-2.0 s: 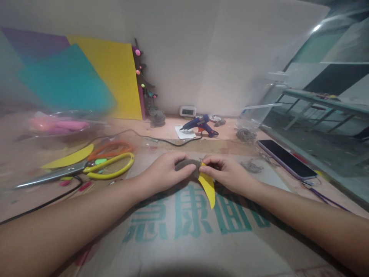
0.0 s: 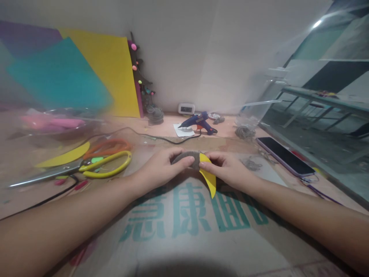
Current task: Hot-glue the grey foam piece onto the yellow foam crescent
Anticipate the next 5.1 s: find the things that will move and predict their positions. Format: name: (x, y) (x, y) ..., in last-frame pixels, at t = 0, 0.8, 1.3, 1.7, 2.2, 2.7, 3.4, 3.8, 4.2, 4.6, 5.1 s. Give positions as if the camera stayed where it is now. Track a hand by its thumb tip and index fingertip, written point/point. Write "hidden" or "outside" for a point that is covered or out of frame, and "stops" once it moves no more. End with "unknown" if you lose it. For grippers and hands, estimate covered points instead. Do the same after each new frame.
yellow and grey foam crescent: (202, 162) (202, 161) (203, 171) (203, 172) (203, 175) (190, 165) (190, 170) (192, 170) stops
left hand: (193, 158)/(188, 166) (192, 159)/(187, 166) (194, 163)/(187, 171) (195, 164)/(186, 172) (195, 168)/(189, 176) (181, 145)/(180, 148) (184, 154)/(183, 152) (184, 157)/(185, 153) (183, 157)/(185, 154) (183, 157)/(185, 153) (191, 156)/(188, 158)
right hand: (197, 165)/(199, 170) (197, 165)/(200, 173) (199, 164)/(199, 169) (200, 160)/(201, 166) (199, 163)/(201, 168) (210, 147)/(205, 164) (210, 151)/(212, 147) (211, 155)/(212, 150) (211, 156)/(213, 152) (210, 148)/(204, 153) (200, 164)/(202, 171)

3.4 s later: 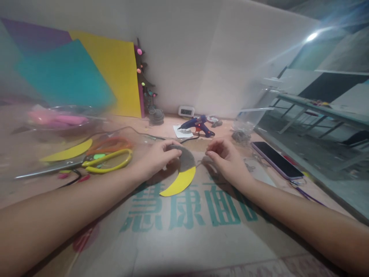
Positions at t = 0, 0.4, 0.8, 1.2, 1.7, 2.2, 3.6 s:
yellow and grey foam crescent: (187, 169) (189, 169) (189, 170) (189, 169) (192, 170) (190, 170) (190, 159)
left hand: (183, 154)/(182, 152) (182, 156)/(184, 153) (182, 156)/(183, 154) (182, 157)/(184, 153) (189, 156)/(186, 158) (189, 155)/(187, 158) (185, 147)/(181, 152)
right hand: (207, 152)/(209, 148) (208, 156)/(209, 151) (208, 157)/(209, 153) (207, 149)/(201, 154) (197, 164)/(199, 170) (196, 167)/(198, 172) (200, 159)/(203, 165)

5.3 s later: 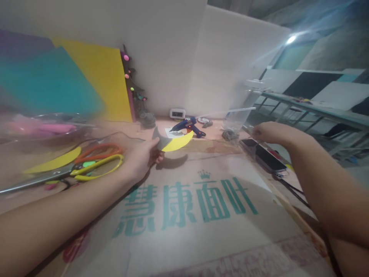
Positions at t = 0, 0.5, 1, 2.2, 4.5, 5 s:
yellow and grey foam crescent: (170, 144) (180, 151) (180, 153) (174, 146) (174, 149) (175, 150)
blue hot glue gun: (187, 125) (187, 125) (187, 125) (214, 147) hidden (208, 156)
left hand: (160, 140)/(161, 145) (171, 145)/(169, 151) (173, 147)/(171, 153) (172, 146)/(168, 150) (171, 148)/(168, 152) (171, 149)/(169, 152)
right hand: (257, 136)/(256, 142) (233, 142)/(233, 139) unknown

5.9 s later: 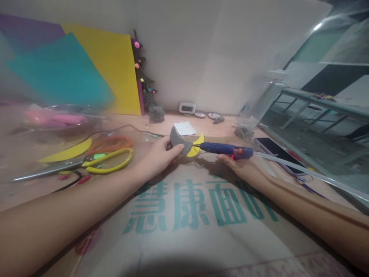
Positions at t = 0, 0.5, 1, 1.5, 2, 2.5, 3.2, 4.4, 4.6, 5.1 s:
yellow and grey foam crescent: (187, 148) (188, 148) (192, 152) (193, 153) (189, 142) (186, 135) (192, 149) (197, 160) (199, 164) (195, 147)
blue hot glue gun: (226, 151) (226, 149) (241, 131) (205, 112) (200, 119) stops
grey yarn strand: hidden hidden hidden hidden hidden (192, 155) (201, 139) (202, 145) (204, 147) (218, 124)
left hand: (184, 146)/(180, 149) (185, 147)/(183, 148) (187, 150)/(186, 150) (188, 150)/(185, 153) (184, 144)/(180, 149) (183, 142)/(181, 149) (187, 150)/(183, 150) (189, 160)/(186, 161) (190, 163)/(189, 163) (186, 150)/(181, 155)
right hand: (216, 154)/(223, 157) (216, 152)/(223, 156) (234, 133)/(230, 149) (205, 118)/(208, 122) (209, 121)/(208, 122) (198, 166)/(193, 164) (206, 137)/(204, 138) (205, 140)/(203, 141) (205, 140)/(205, 141) (223, 121)/(222, 120)

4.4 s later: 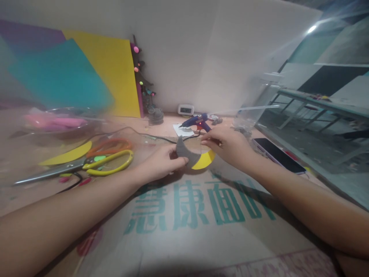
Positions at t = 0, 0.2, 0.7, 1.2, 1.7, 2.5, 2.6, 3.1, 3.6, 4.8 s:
yellow and grey foam crescent: (195, 161) (198, 164) (194, 148) (193, 148) (194, 140) (191, 152) (192, 152) (191, 153) (191, 155) (195, 153)
grey yarn strand: (201, 146) (202, 148) (215, 126) (214, 133) (208, 140) (198, 154) (198, 154) (201, 161) (202, 158) (201, 155)
left hand: (188, 160)/(185, 162) (189, 164)/(187, 164) (185, 151)/(179, 157) (183, 150)/(179, 153) (185, 139)/(183, 143) (185, 144)/(178, 152) (185, 144)/(180, 150) (187, 145)/(180, 153) (186, 147)/(179, 154) (186, 147)/(180, 159)
right hand: (204, 141)/(202, 142) (203, 141)/(204, 142) (220, 122)/(219, 121) (215, 132)/(215, 129) (210, 141)/(209, 145) (201, 157)/(207, 155) (203, 150)/(205, 144) (207, 161)/(207, 166) (209, 156)/(208, 159) (201, 153)/(204, 157)

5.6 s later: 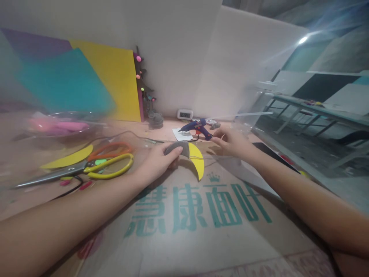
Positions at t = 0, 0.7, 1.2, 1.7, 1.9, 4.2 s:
blue hot glue gun: (196, 125) (196, 125) (217, 119) (222, 152) (219, 158) (217, 162)
right hand: (212, 139)/(214, 139) (198, 133)/(199, 132) (212, 127)/(211, 132) (218, 156)/(219, 159) (215, 162)/(216, 162) (211, 165)/(211, 160)

